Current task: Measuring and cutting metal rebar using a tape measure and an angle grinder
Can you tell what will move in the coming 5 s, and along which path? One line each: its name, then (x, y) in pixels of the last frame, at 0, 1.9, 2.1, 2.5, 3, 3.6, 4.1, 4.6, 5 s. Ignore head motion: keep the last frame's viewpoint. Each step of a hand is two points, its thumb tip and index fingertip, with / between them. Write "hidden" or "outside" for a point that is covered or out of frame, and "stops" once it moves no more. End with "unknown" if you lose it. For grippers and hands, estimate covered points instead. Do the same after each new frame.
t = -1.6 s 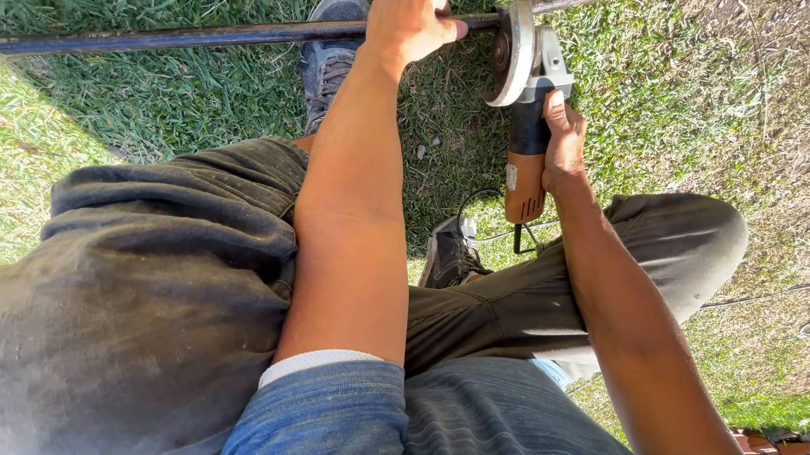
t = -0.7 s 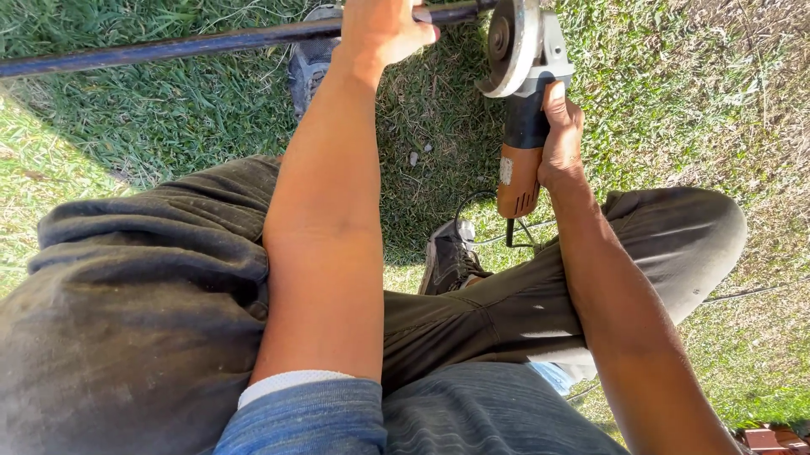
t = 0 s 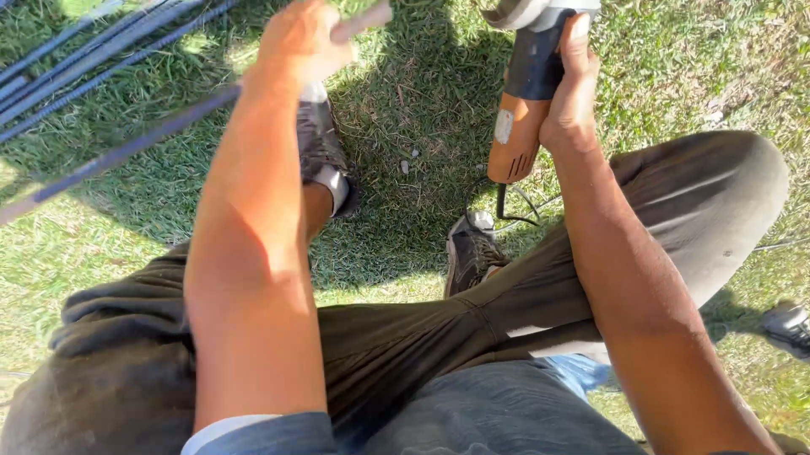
orange and black angle grinder: (532, 70) (552, 41) (556, 32) (551, 11) outside (619, 33) (620, 60) (611, 68) (613, 62)
long dark smooth metal rod: (171, 126) (194, 140) stops
yellow tape measure: hidden hidden outside outside outside (498, 52) (509, 74) (501, 87) (505, 79)
right hand: (580, 27)/(526, 46) (615, 1)/(553, 5) outside/(556, 4) outside outside outside (731, 18)/outside (719, 20)/(596, 7) (722, 20)/outside

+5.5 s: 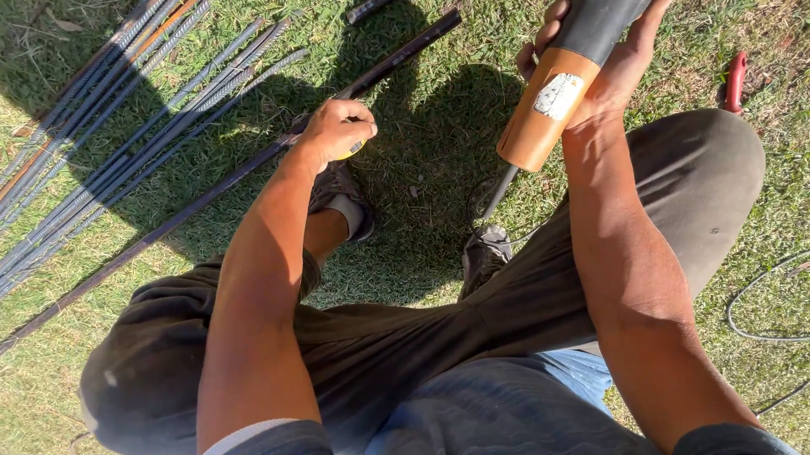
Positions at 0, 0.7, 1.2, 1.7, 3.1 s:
orange and black angle grinder: (582, 40) (500, 73) (509, 72) (526, 68) (575, 37)
yellow tape measure: (351, 148) (418, 125) (414, 133) (402, 121) (300, 166)
left hand: (374, 130)/(373, 128) (443, 111)/(441, 82) (439, 118)/(440, 108) (427, 83)/(427, 80) (320, 141)/(317, 138)
right hand: outside/(575, 5) (562, 18)/(467, 46) (578, 21)/(479, 42) (603, 17)/(497, 32) (656, 9)/outside

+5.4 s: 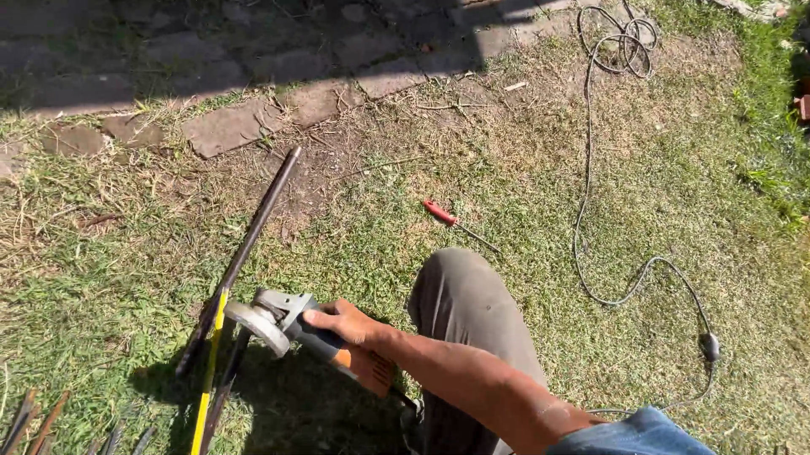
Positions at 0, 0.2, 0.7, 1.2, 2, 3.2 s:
orange and black angle grinder: (310, 335) (328, 286) (334, 288) (328, 300) (323, 315) (332, 300)
long dark smooth metal rod: (218, 407) (218, 407) outside outside outside outside
yellow tape measure: hidden (223, 448) outside outside outside outside
left hand: (202, 431)/(201, 431) (203, 428)/(204, 429) (216, 431)/(213, 430) (215, 431)/(208, 430) (220, 431)/(217, 428) (224, 431)/(218, 429)
right hand: (300, 321)/(307, 330) (327, 275)/(329, 291) (341, 258)/(321, 283) (331, 273)/(313, 293) (321, 292)/(311, 306) (332, 274)/(318, 295)

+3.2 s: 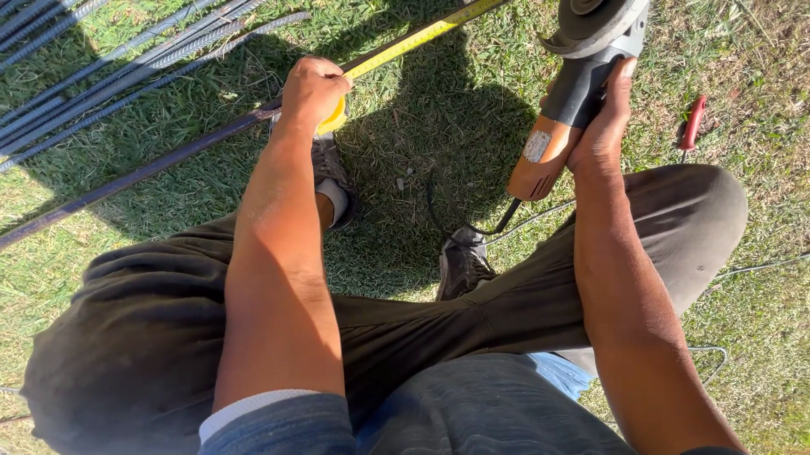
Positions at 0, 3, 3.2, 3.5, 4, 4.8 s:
orange and black angle grinder: (577, 88) (465, 117) (460, 124) stops
long dark smooth metal rod: (221, 135) hidden hidden (227, 118) (265, 92) (292, 71)
right hand: (630, 64)/(564, 66) (470, 103)/(481, 118) (461, 115)/(466, 113) (457, 118)/(464, 116) (460, 112)/(464, 112) (459, 107)/(461, 113)

